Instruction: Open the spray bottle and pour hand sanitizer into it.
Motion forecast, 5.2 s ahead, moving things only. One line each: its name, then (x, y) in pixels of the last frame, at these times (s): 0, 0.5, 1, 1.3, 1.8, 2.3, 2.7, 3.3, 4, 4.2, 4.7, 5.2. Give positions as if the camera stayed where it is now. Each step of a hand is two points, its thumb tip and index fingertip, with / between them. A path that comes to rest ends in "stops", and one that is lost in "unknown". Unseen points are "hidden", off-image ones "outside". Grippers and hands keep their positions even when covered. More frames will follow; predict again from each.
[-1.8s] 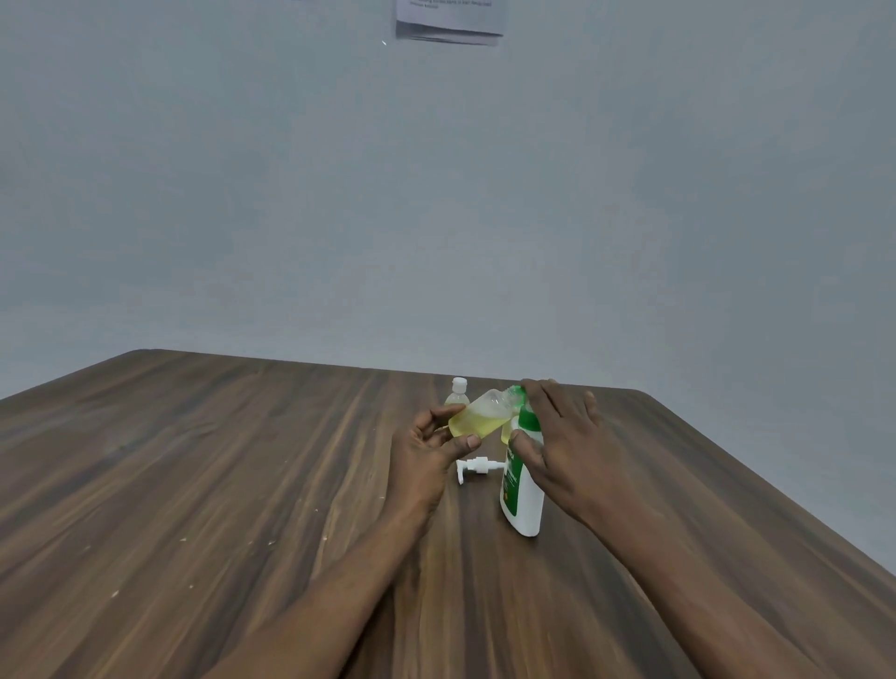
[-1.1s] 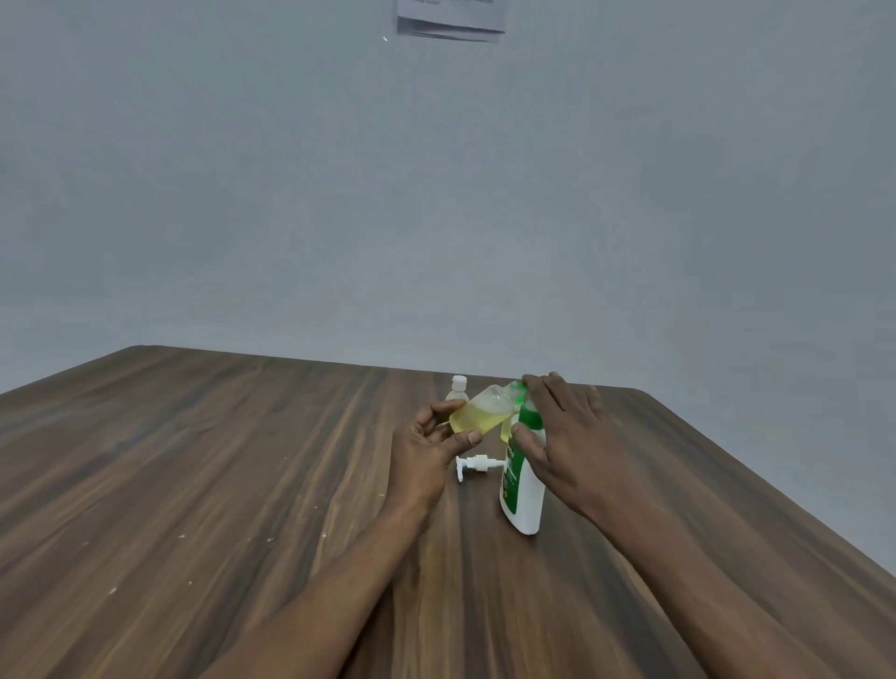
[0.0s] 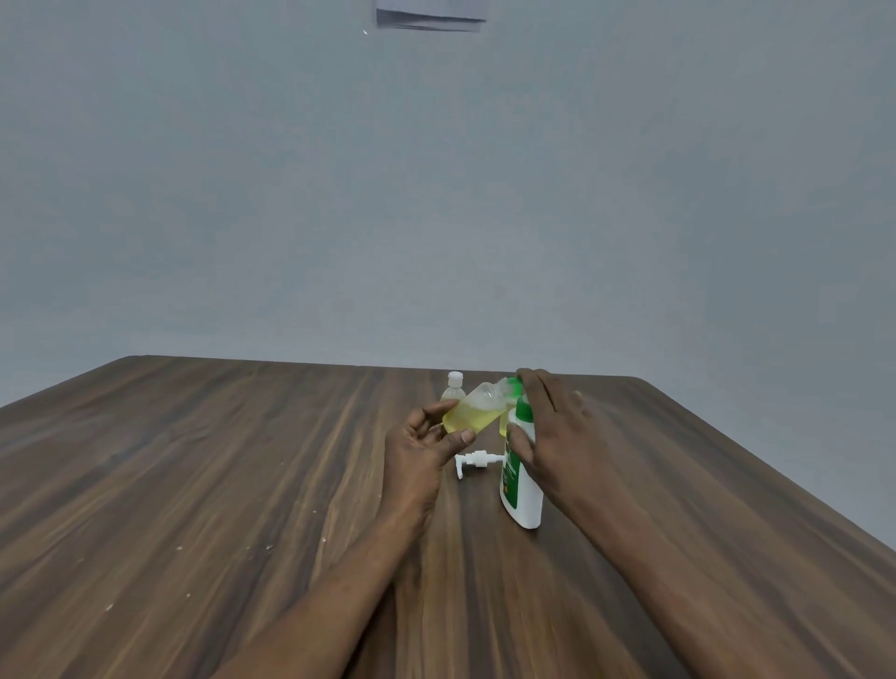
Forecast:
left hand: (470, 436)/(456, 405) (470, 436)/(456, 407) (473, 436)/(456, 406) (471, 436)/(456, 407) (472, 438)/(458, 409) (482, 442)/(468, 416) (471, 440)/(456, 410) (472, 437)/(457, 408) (472, 437)/(456, 406) (477, 439)/(461, 412) (470, 439)/(469, 430) (467, 436)/(459, 416)
right hand: (514, 428)/(523, 377) (516, 422)/(522, 378) (515, 424)/(527, 374) (515, 423)/(526, 373) (515, 419)/(526, 380) (513, 422)/(525, 370) (516, 418)/(527, 380) (515, 425)/(530, 379) (512, 430)/(526, 381) (511, 431)/(526, 369) (509, 429)/(529, 366) (501, 439)/(556, 375)

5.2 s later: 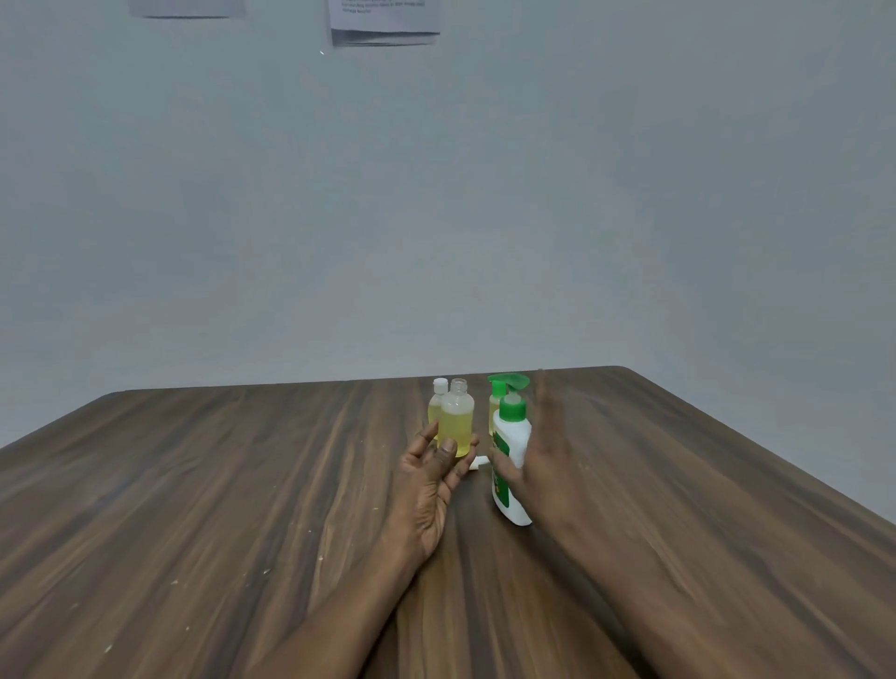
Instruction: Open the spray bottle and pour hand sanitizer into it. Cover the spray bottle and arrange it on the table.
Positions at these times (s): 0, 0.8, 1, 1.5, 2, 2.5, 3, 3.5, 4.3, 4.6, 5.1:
small clear bottle of yellow liquid: (456, 419) (433, 427) (432, 434) (418, 444) (424, 462) (424, 470) stops
white pump cap with tube: (479, 462) (479, 462) (479, 462) (479, 462) (479, 462) (459, 462) (440, 346) (417, 398) (415, 430) stops
white and green Dettol pump bottle: (511, 465) (512, 454) (513, 454) (593, 432) (584, 437) stops
left hand: (454, 442)/(446, 422) (445, 450)/(431, 426) (447, 459)/(428, 433) (431, 468)/(411, 442) (434, 485)/(416, 454) (434, 500)/(418, 468) stops
right hand: (487, 441)/(535, 373) (496, 474)/(500, 465) (498, 469)/(501, 462) (574, 444)/(590, 434) (570, 427)/(587, 400) (476, 464)/(474, 463) (444, 360)/(443, 353) (423, 413)/(420, 396) (418, 441)/(424, 433) (426, 436)/(428, 416) (412, 433)/(420, 426)

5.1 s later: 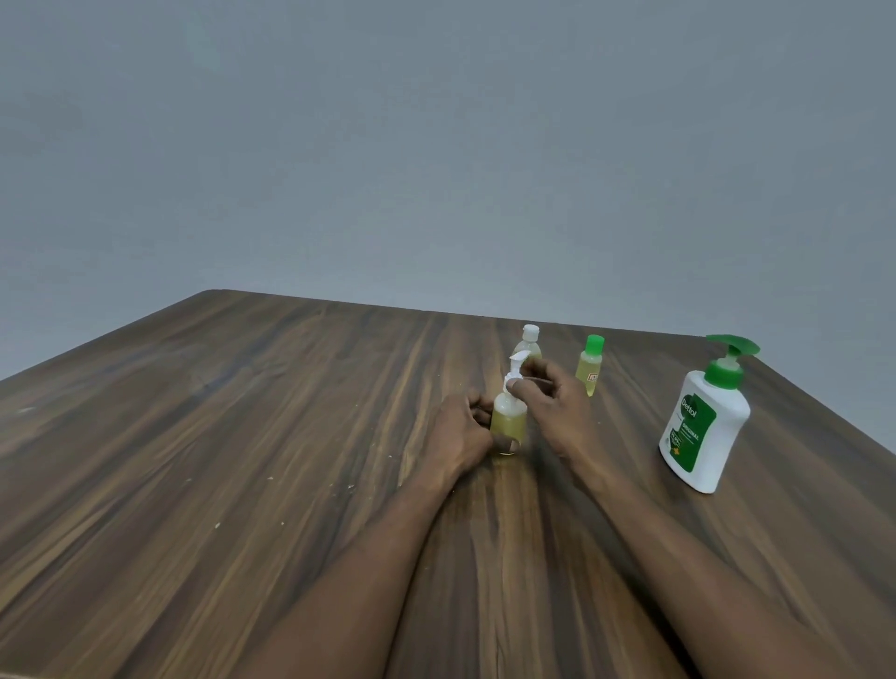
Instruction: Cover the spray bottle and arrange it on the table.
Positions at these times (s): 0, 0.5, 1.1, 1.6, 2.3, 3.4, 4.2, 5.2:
small clear bottle of yellow liquid: (510, 421) (509, 421) (507, 421) (507, 421) (507, 421) (508, 423) (508, 420) (474, 345)
white pump cap with tube: (514, 378) (514, 376) (515, 377) (516, 379) (514, 376) (516, 380) (515, 378) (478, 314)
left hand: (516, 451)/(497, 417) (513, 451)/(497, 419) (512, 450)/(501, 418) (510, 452)/(505, 417) (511, 452)/(498, 421) (513, 454)/(502, 420) (517, 451)/(501, 421) (490, 371)/(467, 352)
right hand: (504, 381)/(511, 374) (511, 381)/(508, 377) (496, 391)/(508, 387) (494, 385)/(511, 374) (502, 383)/(518, 386) (506, 395)/(506, 374) (507, 383)/(511, 381) (571, 434)/(595, 387)

